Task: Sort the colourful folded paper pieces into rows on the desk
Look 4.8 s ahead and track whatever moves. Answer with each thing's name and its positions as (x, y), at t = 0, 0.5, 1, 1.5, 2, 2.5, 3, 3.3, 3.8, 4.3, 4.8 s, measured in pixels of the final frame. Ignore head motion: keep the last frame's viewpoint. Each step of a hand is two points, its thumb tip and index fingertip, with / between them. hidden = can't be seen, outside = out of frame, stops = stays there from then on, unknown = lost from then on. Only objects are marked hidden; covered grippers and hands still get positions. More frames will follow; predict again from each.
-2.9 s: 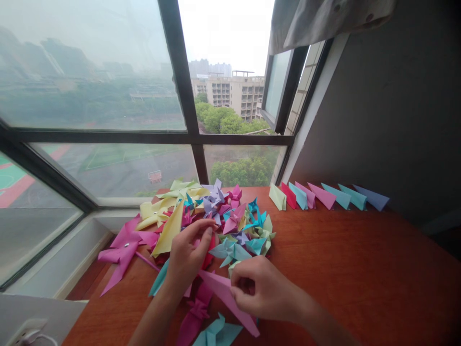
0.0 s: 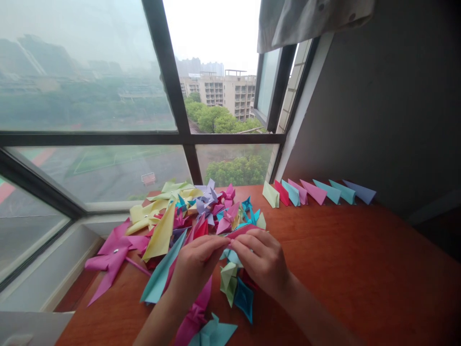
pink paper airplane: (239, 233) (228, 228) (225, 229) (282, 191) (285, 194) (300, 187) (315, 187) (312, 193) (308, 193) stops
yellow paper airplane: (161, 235) (161, 235) (161, 235) (161, 235) (161, 235) (161, 235) (161, 235) (161, 235) (161, 235) (164, 227) (180, 220)
left hand: (225, 247)/(232, 244) (205, 234)/(208, 229) (203, 231)/(205, 225) (209, 234)/(212, 231) (209, 235)/(213, 232) (211, 236)/(213, 233) (210, 235)/(214, 234) (209, 235)/(214, 233) (185, 226)/(188, 221) (163, 224)/(163, 221) (178, 216)/(176, 215)
right hand: (238, 248)/(228, 244) (255, 224)/(249, 224) (253, 228)/(249, 230) (289, 202)/(290, 210) (291, 202)/(291, 208) (303, 196)/(303, 201) (320, 195)/(319, 199) (318, 198)/(318, 194) (283, 205)/(280, 203) (277, 211)/(274, 210) (273, 212)/(270, 212)

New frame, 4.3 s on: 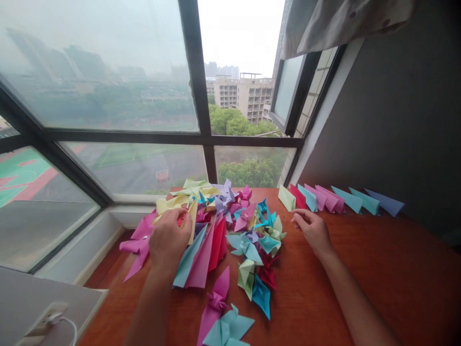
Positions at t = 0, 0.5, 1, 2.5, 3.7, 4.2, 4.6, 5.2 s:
yellow paper airplane: (192, 217) (213, 212) (261, 226) (267, 255) (249, 225) (249, 225) (258, 224) (263, 228)
left hand: (189, 216)/(187, 213) (205, 209)/(202, 208) (251, 225)/(249, 225) (261, 252)/(265, 251) (244, 227)/(242, 223) (248, 226)/(245, 231) (244, 225)/(240, 208) (241, 233)/(243, 230)
right hand: (295, 214)/(292, 213) (292, 214)/(288, 214) (268, 237)/(262, 223) (260, 245)/(256, 248) (276, 243)/(271, 237) (262, 249)/(259, 236) (276, 234)/(267, 229) (277, 228)/(273, 228)

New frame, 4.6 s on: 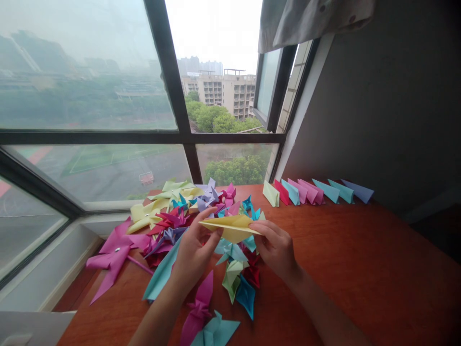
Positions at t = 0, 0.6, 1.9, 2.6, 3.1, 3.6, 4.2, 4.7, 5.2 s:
yellow paper airplane: (233, 228) (238, 231) (242, 233) (238, 228) (262, 203) (298, 196) (324, 191) stops
left hand: (223, 228)/(220, 210) (222, 236)/(224, 232) (220, 236)/(221, 233) (213, 227)/(211, 223) (215, 226)/(213, 223) (221, 231)/(221, 229) (220, 231)/(220, 229) (208, 226)/(209, 223) (187, 224)/(186, 224)
right hand: (258, 233)/(248, 229) (259, 226)/(254, 227) (260, 228)/(256, 229) (260, 226)/(257, 229) (281, 211)/(278, 212) unknown

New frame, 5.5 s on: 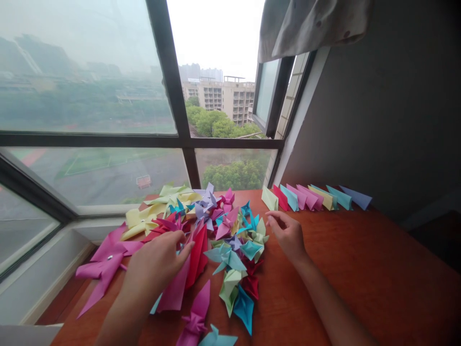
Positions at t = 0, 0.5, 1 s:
pink paper airplane: (176, 280) (192, 256) (230, 251)
left hand: (189, 242)/(182, 249) (190, 231)/(188, 235) (214, 232)/(211, 239)
right hand: (269, 217)/(265, 217) (269, 219)/(263, 219) (246, 250)/(241, 240)

